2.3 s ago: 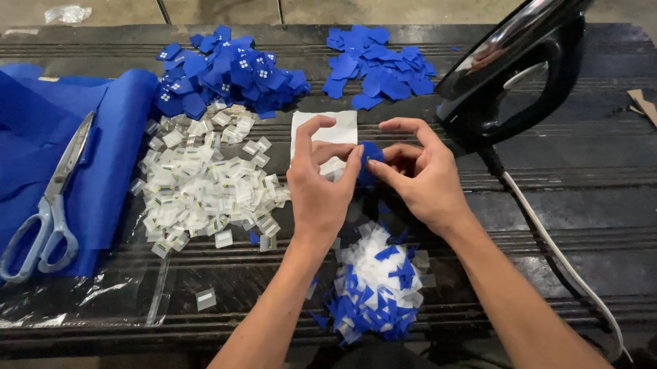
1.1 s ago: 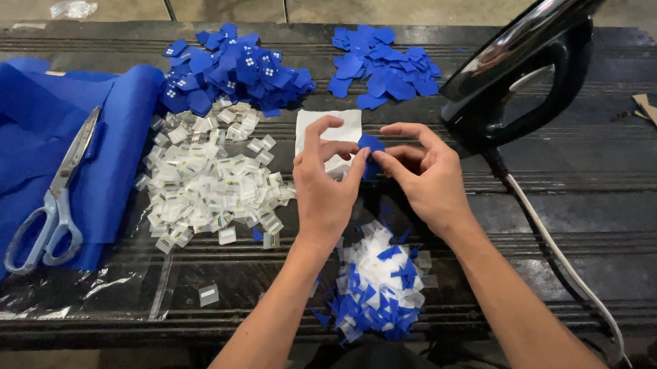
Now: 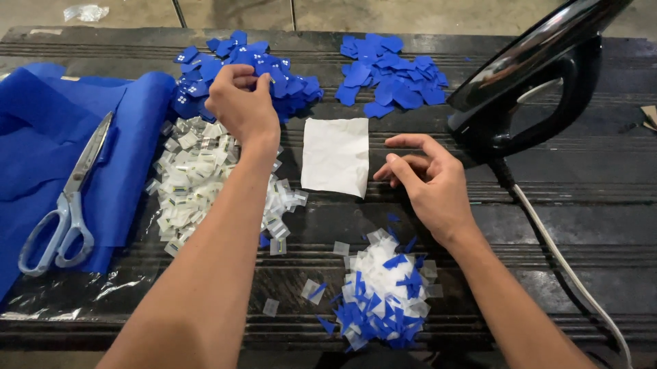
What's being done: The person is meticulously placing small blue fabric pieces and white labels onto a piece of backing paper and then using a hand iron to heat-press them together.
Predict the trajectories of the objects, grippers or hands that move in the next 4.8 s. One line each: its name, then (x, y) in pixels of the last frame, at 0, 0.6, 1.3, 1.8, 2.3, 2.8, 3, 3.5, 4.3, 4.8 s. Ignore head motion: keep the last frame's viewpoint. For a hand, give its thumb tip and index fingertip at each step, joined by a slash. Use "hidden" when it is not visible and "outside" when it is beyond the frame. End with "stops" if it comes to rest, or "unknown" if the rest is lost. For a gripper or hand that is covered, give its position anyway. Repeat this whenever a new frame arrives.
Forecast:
blue fabric piece: (378, 109) (378, 109) (386, 138) (382, 157) (379, 165) stops
left hand: (265, 75)/(256, 74) (346, 121)/(351, 133) (358, 158)/(357, 149) (356, 163)/(359, 151) (358, 166)/(362, 155) (348, 160)/(352, 146) (303, 161)/(307, 142) (255, 174)/(254, 159) (248, 201)/(251, 178) (206, 173)/(204, 152)
right hand: (389, 156)/(385, 147) (385, 156)/(377, 148) (389, 166)/(386, 149) (393, 172)/(383, 166) (391, 176)/(385, 172) (399, 171)/(388, 167) (398, 171)/(387, 169) (399, 171)/(386, 168) (264, 226)/(269, 174) (251, 173)/(251, 172)

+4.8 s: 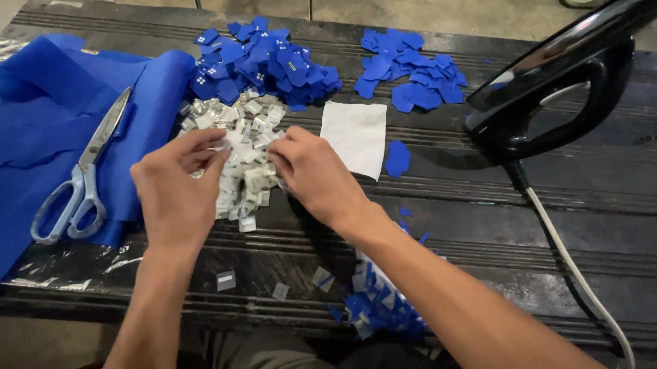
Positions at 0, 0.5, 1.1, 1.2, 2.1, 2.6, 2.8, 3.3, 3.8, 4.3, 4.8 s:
small translucent label: hidden hidden hidden hidden (293, 195) (293, 195) (291, 195) (284, 191) (288, 189) (378, 135) (404, 134)
left hand: (226, 154)/(226, 132) (214, 149)/(221, 133) (208, 160)/(208, 135) (214, 170)/(212, 140) (243, 178)/(247, 159) (278, 198)/(261, 172) (275, 195)/(261, 170) (263, 185)/(283, 167) (248, 184)/(271, 146) (371, 143)/(373, 131) (395, 137)/(393, 128)
right hand: (270, 157)/(269, 156) (274, 133)/(254, 123) (256, 178)/(252, 162) (256, 169)/(249, 160) (266, 134)/(246, 116) (295, 201)/(285, 175) (294, 207)/(291, 188) (287, 206)/(288, 196) (287, 201)/(292, 200) (384, 133)/(382, 138) (408, 141)/(414, 122)

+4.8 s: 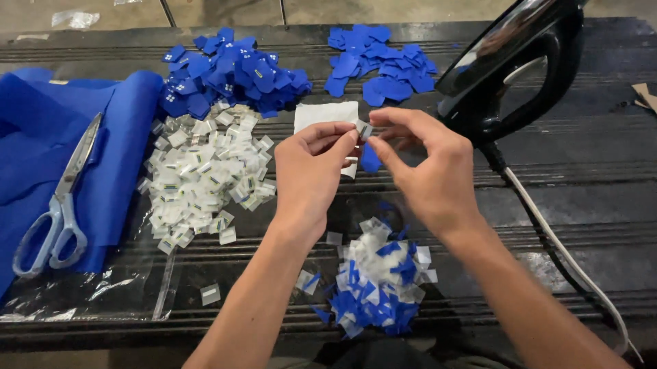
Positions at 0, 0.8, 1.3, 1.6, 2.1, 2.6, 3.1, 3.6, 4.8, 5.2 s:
small translucent label: (363, 130) (365, 129) (370, 131) (377, 148) (372, 151) stops
left hand: (356, 134)/(355, 125) (361, 132)/(363, 130) (359, 133)/(357, 136) (359, 160)/(360, 143) (362, 165)/(363, 143) (363, 167)/(366, 142) (363, 167)/(365, 142) (362, 169)/(366, 142) (342, 153)/(344, 137) (315, 145)/(329, 132)
right hand: (368, 137)/(371, 117) (366, 139)/(369, 130) (372, 142)/(377, 130) (380, 156)/(380, 134) (376, 158)/(375, 132) (377, 158)/(376, 135) (376, 158)/(375, 135) (374, 160)/(375, 135) (375, 162)/(378, 131) (391, 140)/(387, 126)

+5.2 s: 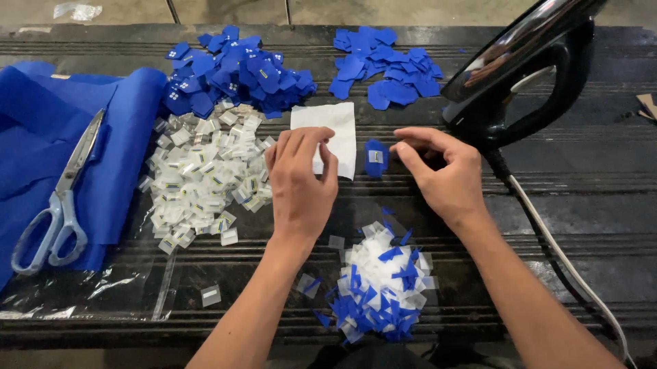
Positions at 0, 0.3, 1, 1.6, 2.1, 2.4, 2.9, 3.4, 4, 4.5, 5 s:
white backing paper: (324, 138) (324, 138) (333, 116) (384, 138) (380, 161) (380, 159) (374, 164) (375, 165) stops
black hand iron: (520, 76) (520, 76) (520, 76) (520, 76) (520, 76) (520, 76) (520, 76) (520, 76) (520, 76) (523, 63) (474, 113)
left hand: (321, 148)/(335, 135) (291, 152)/(295, 136) (322, 151)/(329, 140) (349, 155)/(353, 127) (357, 141)/(342, 125) (363, 139)/(347, 121) (356, 137)/(342, 123) (367, 173)/(361, 150) (364, 175)/(361, 155) stops
right hand: (396, 146)/(393, 131) (399, 145)/(391, 131) (405, 135)/(386, 123) (402, 131)/(391, 119) (399, 159)/(403, 140) (398, 157)/(406, 140) (400, 151)/(408, 139) (387, 167)/(393, 149) (516, 105)/(572, 114) (559, 55)/(558, 70) (488, 70)/(504, 83)

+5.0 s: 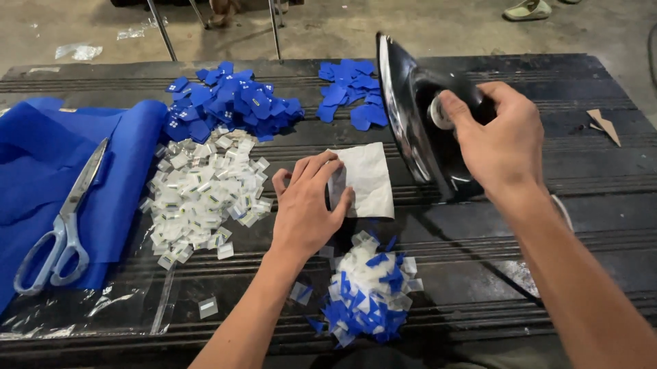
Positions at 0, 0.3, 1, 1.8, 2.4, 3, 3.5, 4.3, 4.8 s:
black hand iron: (436, 128) (439, 162) (438, 182) (435, 181) (435, 185) (436, 180) (448, 127) (465, 100) (464, 101)
left hand: (350, 191)/(341, 168) (351, 194)/(341, 167) (350, 192)/(342, 168) (350, 191)/(342, 167) (351, 192)/(341, 167) (351, 193)/(342, 168) (348, 192)/(341, 168) (349, 192)/(342, 167) (372, 225)/(360, 172)
right hand: (444, 93)/(459, 103) (425, 107)/(458, 132) (410, 146)/(450, 146) (410, 144)/(450, 148) (409, 151)/(451, 161) (415, 148)/(452, 153) (464, 113)/(478, 108) (477, 123)/(491, 135) (454, 157)/(485, 170)

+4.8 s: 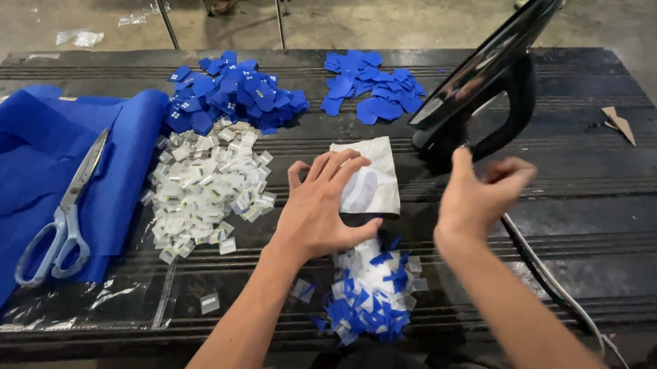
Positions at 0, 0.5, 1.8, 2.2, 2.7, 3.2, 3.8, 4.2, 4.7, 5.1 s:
blue fabric piece: hidden hidden (366, 170) (367, 168) (375, 159) (366, 154) (357, 157) (353, 169) stops
small translucent label: hidden hidden (368, 170) (367, 168) (375, 160) (367, 157) (359, 161) (356, 166) (352, 170) (351, 173)
white backing paper: (365, 176) (364, 176) (316, 156) stops
left hand: (378, 223)/(366, 169) (357, 206)/(362, 173) (334, 164)/(323, 172) (336, 165)/(331, 159) (349, 166)/(350, 138) (363, 166)/(356, 143) (350, 163)/(344, 140) (350, 162)/(337, 139) (344, 160)/(334, 139) (340, 159)/(332, 139)
right hand: (465, 155)/(496, 169) (411, 174)/(417, 168) (369, 172)/(376, 168) (360, 177)/(371, 158) (366, 170)/(374, 143) (359, 168)/(368, 163) (355, 171)/(364, 154) (358, 166)/(358, 153) (355, 169)/(356, 157) (355, 170)/(354, 158)

